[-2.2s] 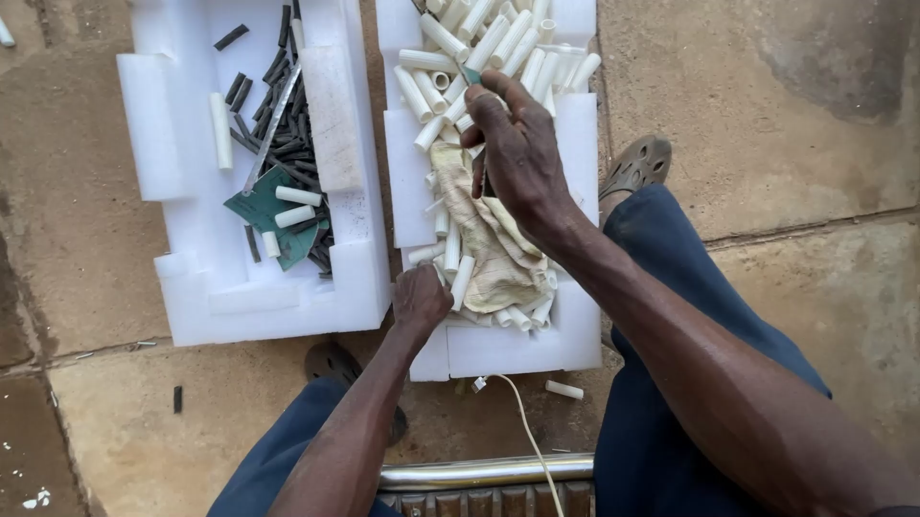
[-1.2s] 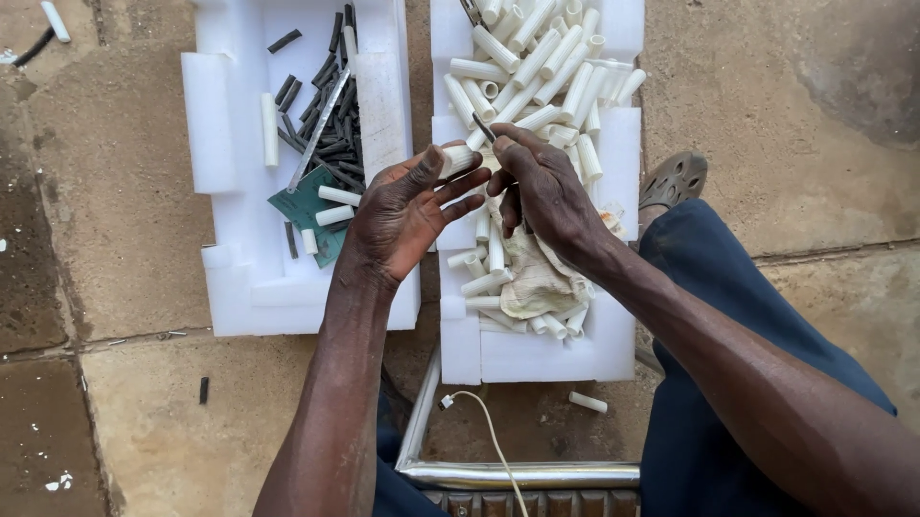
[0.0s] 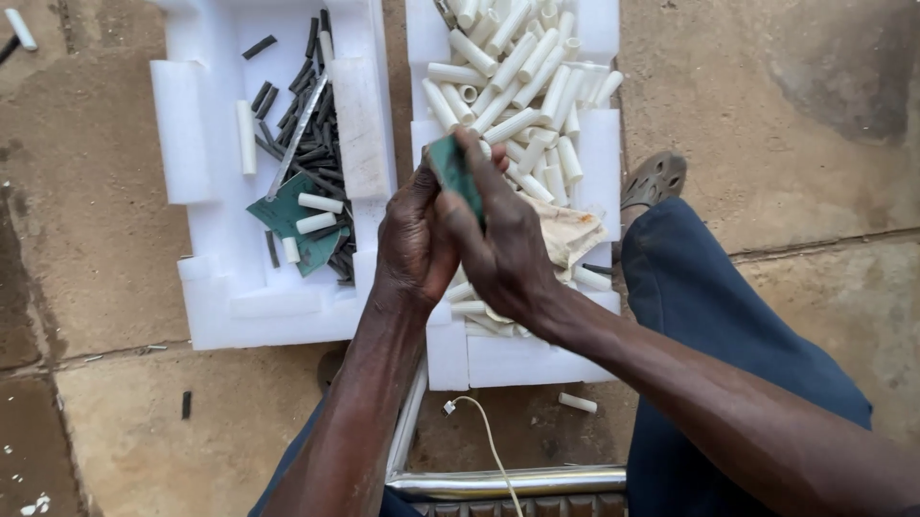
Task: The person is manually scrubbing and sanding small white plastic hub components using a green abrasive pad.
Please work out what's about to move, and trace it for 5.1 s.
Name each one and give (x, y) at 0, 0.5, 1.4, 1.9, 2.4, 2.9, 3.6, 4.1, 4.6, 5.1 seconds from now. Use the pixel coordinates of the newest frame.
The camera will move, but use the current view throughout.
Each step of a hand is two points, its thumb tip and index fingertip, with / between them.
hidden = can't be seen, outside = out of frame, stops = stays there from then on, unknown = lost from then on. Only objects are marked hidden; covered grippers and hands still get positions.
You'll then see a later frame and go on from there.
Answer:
green abrasive pad: (454, 172) (488, 152) (480, 131) (485, 135) (483, 143) (466, 164) (475, 146) (512, 194) (456, 176) (470, 158)
white ribbed plastic tube: (448, 160) (453, 161) (460, 151) (461, 154) (475, 174) (466, 168) (454, 159) (480, 171) (463, 165) (446, 159)
left hand: (440, 154)/(471, 136) (438, 151)/(467, 128) (449, 153)/(461, 126) (448, 160)/(452, 125) (493, 174)/(480, 138) (458, 163)/(452, 133) (451, 163)/(463, 136) (487, 172)/(482, 145) (452, 173)/(467, 165) (439, 155)/(464, 148)
right hand: (441, 200)/(457, 132) (480, 155)/(494, 112) (486, 140)/(484, 118) (490, 149)/(482, 121) (479, 160)/(485, 131) (477, 148)/(468, 122) (475, 165)/(474, 114) (486, 155)/(488, 137) (457, 198)/(453, 134) (458, 179)/(472, 122)

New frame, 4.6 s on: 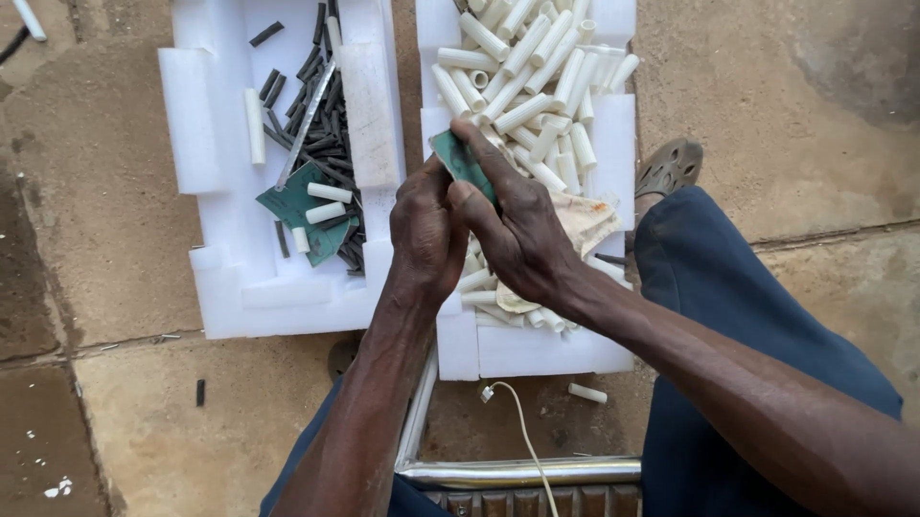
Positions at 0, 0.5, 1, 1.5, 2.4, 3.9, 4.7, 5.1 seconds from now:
green abrasive pad: (461, 164) (476, 146) (485, 133) (519, 186) (491, 124) (471, 142) (483, 136) (473, 145)
white ribbed plastic tube: (468, 153) (451, 147) (460, 153) (473, 152) (456, 139) (442, 144) (475, 163) (448, 149)
left hand: (457, 161)/(472, 153) (445, 143)/(470, 136) (455, 144)/(474, 123) (468, 156)/(460, 129) (442, 140)/(456, 112) (447, 144)/(466, 109) (500, 161)/(475, 119) (452, 148)/(476, 130)
right hand: (463, 186)/(458, 120) (464, 167)/(478, 109) (471, 143)/(483, 105) (488, 134)/(472, 115) (491, 138)/(486, 100) (470, 165)/(474, 99) (479, 161)/(477, 119) (459, 157)/(456, 114)

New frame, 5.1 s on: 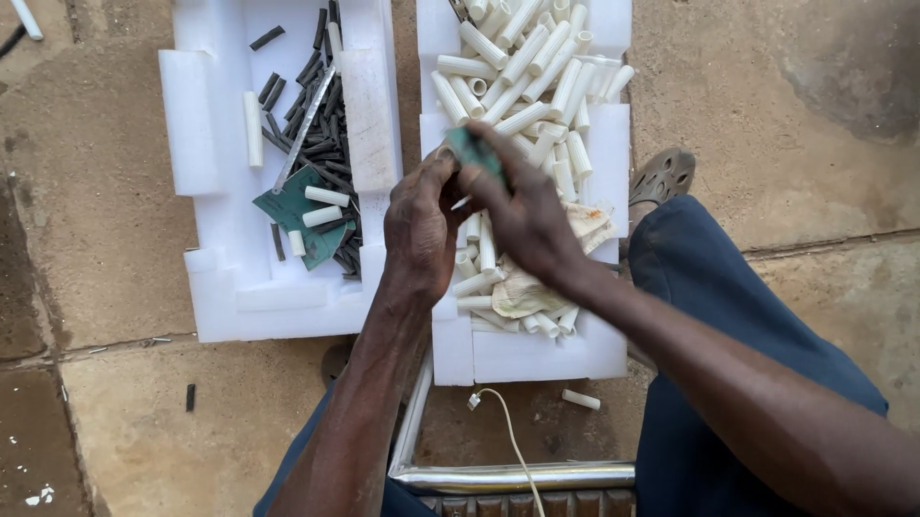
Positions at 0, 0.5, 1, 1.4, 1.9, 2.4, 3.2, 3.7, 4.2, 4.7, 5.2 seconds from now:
green abrasive pad: (473, 152) (493, 138) (488, 139) (474, 137) (455, 159) (474, 149) (466, 154) (483, 137) (455, 167) (488, 137) (448, 181)
white ribbed plastic tube: (447, 155) (457, 153) (467, 167) (463, 164) (437, 173) (449, 150) (449, 152) (448, 153) (452, 159) (456, 166) hidden
left hand: (452, 155)/(475, 137) (438, 158)/(469, 128) (470, 165)/(486, 139) (471, 157)/(474, 133) (438, 156)/(452, 138) (450, 145)/(468, 144) (451, 159)/(467, 139) (442, 160)/(460, 123) (428, 149)/(456, 139) (458, 173)/(457, 137) (435, 167)/(426, 170)
right hand: (458, 164)/(456, 121) (486, 149)/(493, 107) (479, 153)/(490, 119) (475, 159)/(467, 119) (452, 172)/(451, 119) (464, 153)/(468, 116) (459, 164)/(455, 124) (477, 150)/(483, 99) (450, 187)/(458, 122) (478, 151)/(485, 104) (442, 203)/(451, 133)

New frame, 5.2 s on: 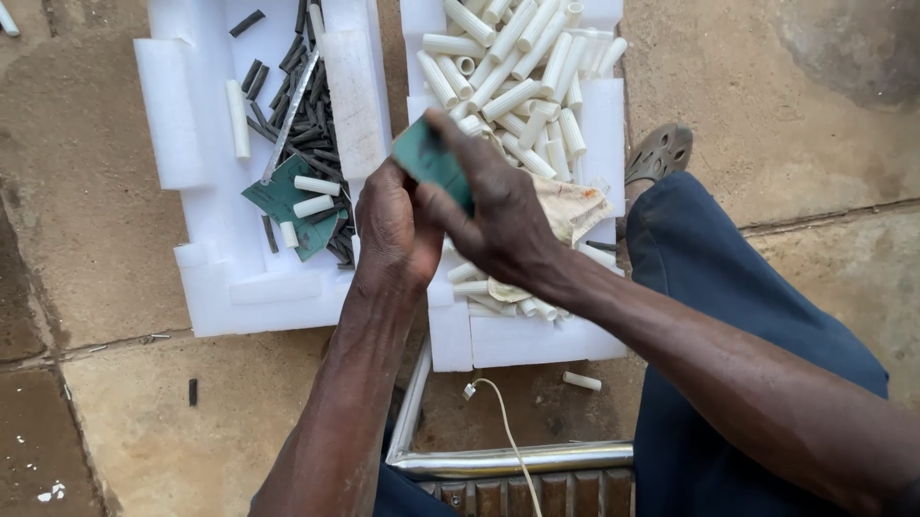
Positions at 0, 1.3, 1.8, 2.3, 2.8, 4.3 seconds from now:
green abrasive pad: (433, 162) (433, 161) (426, 174) (491, 101) (515, 145) (506, 89)
white ribbed plastic tube: hidden hidden hidden (438, 150) (476, 145) (308, 141)
left hand: (421, 148)/(411, 152) (417, 164)/(428, 146) (408, 163)/(425, 148) (418, 180)/(437, 156) (471, 167)/(468, 133) (324, 181)/(315, 168)
right hand: (427, 186)/(434, 111) (419, 190)/(431, 110) (416, 196)/(428, 122) (473, 118)/(489, 69) (483, 111)/(488, 100) (493, 96)/(496, 69)

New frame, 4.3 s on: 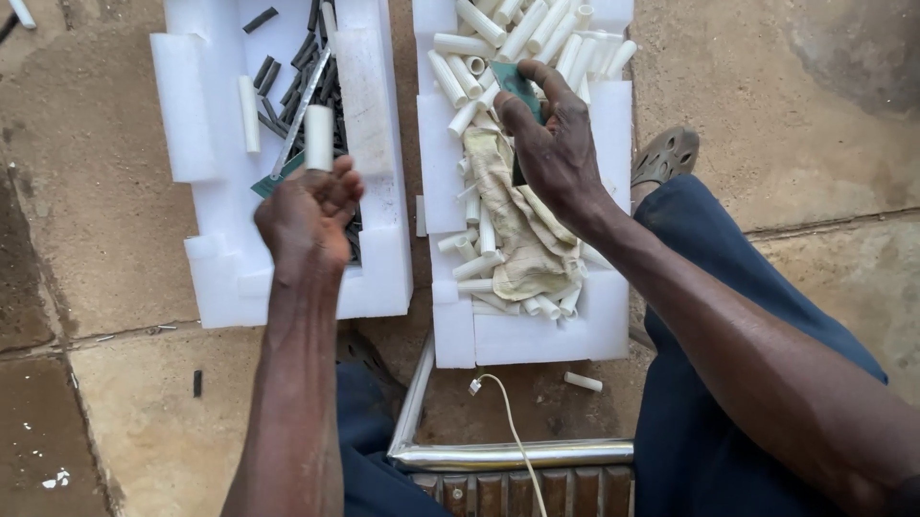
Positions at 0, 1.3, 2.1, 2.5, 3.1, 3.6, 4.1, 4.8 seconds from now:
green abrasive pad: (515, 90) (510, 90) (494, 120) (498, 114) (452, 137) (459, 145) (416, 204) (408, 220)
white ribbed plastic tube: (319, 138) (282, 220) stops
white plastic tube with clear insert: hidden hidden (439, 213) (457, 187) (410, 166) (407, 174) (433, 167) (429, 165)
left hand: (334, 178)/(325, 165) (434, 261)/(438, 269) (431, 228)/(426, 199) (458, 193)/(436, 158) (403, 151)/(410, 135) (397, 165)/(411, 139) (371, 130)/(434, 142) (377, 135)/(432, 139)
right hand: (502, 97)/(506, 71) (497, 92)/(508, 58) (474, 131)/(484, 104) (497, 120)/(503, 119) (456, 152)/(452, 135) (447, 155)/(455, 108) (407, 233)/(415, 167) (400, 248)/(398, 175)

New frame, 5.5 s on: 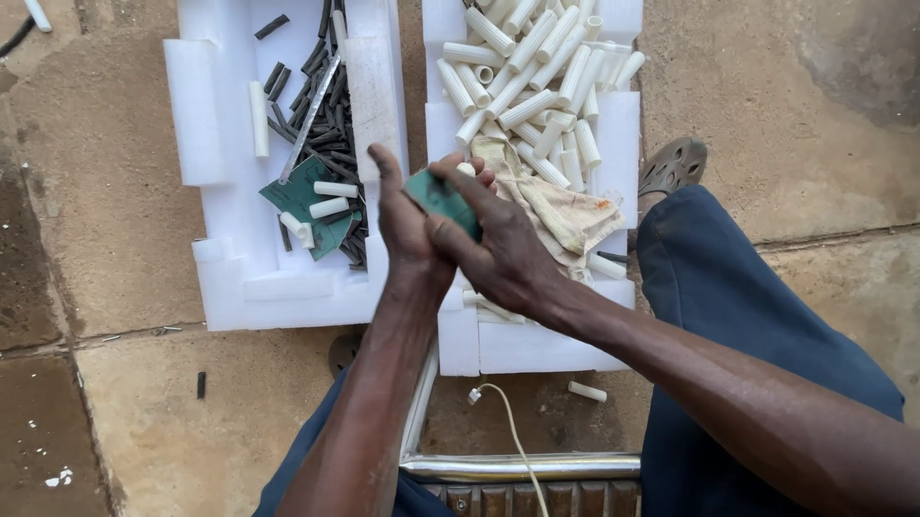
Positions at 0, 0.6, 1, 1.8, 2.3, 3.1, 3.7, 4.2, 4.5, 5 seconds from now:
green abrasive pad: (443, 203) (429, 209) (465, 175) (465, 169) (459, 170) (467, 171) (457, 175) (431, 205) (451, 183) (476, 170)
white plastic tube with clear insert: (464, 172) (457, 176) (444, 212) (429, 191) (422, 193) (446, 199) (425, 198) (451, 175) (424, 199) (459, 209)
left hand: (376, 148)/(464, 156) (369, 154)/(456, 154) (380, 146)/(469, 151) (339, 145)/(432, 136) (335, 141)/(426, 129) (385, 137)/(458, 135) (353, 155)/(435, 144) (352, 155)/(443, 142) (360, 149)/(446, 136) (404, 135)/(455, 136)
right hand: (429, 221)/(429, 167) (424, 228)/(429, 163) (447, 188)/(460, 140) (449, 185)/(462, 126) (446, 190)/(455, 130) (456, 188)/(466, 150) (440, 188)/(446, 128) (421, 235)/(418, 166) (436, 211)/(443, 146) (452, 186)/(462, 142)

